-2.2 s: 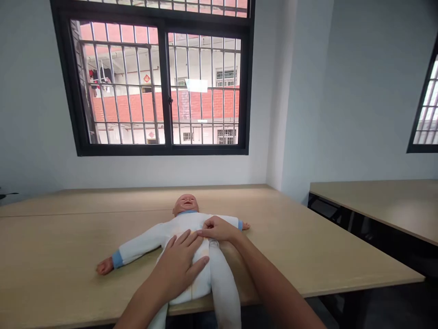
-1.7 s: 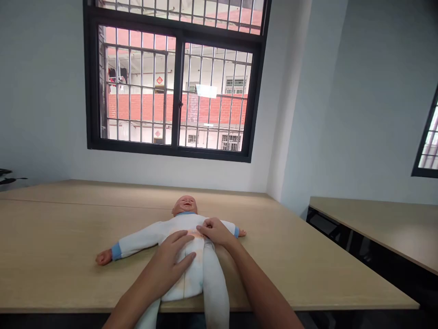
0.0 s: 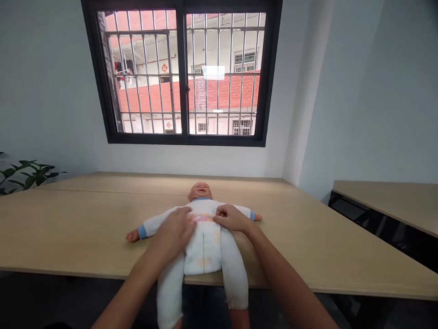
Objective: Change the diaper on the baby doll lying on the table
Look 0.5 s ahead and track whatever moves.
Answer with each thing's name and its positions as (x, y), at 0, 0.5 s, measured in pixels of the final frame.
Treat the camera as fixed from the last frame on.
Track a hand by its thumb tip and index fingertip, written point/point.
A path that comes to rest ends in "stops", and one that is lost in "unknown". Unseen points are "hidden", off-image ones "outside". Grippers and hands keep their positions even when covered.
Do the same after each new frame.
left hand: (191, 221)/(192, 211) (212, 230)/(198, 212)
right hand: (215, 220)/(222, 222) (239, 226)/(242, 226)

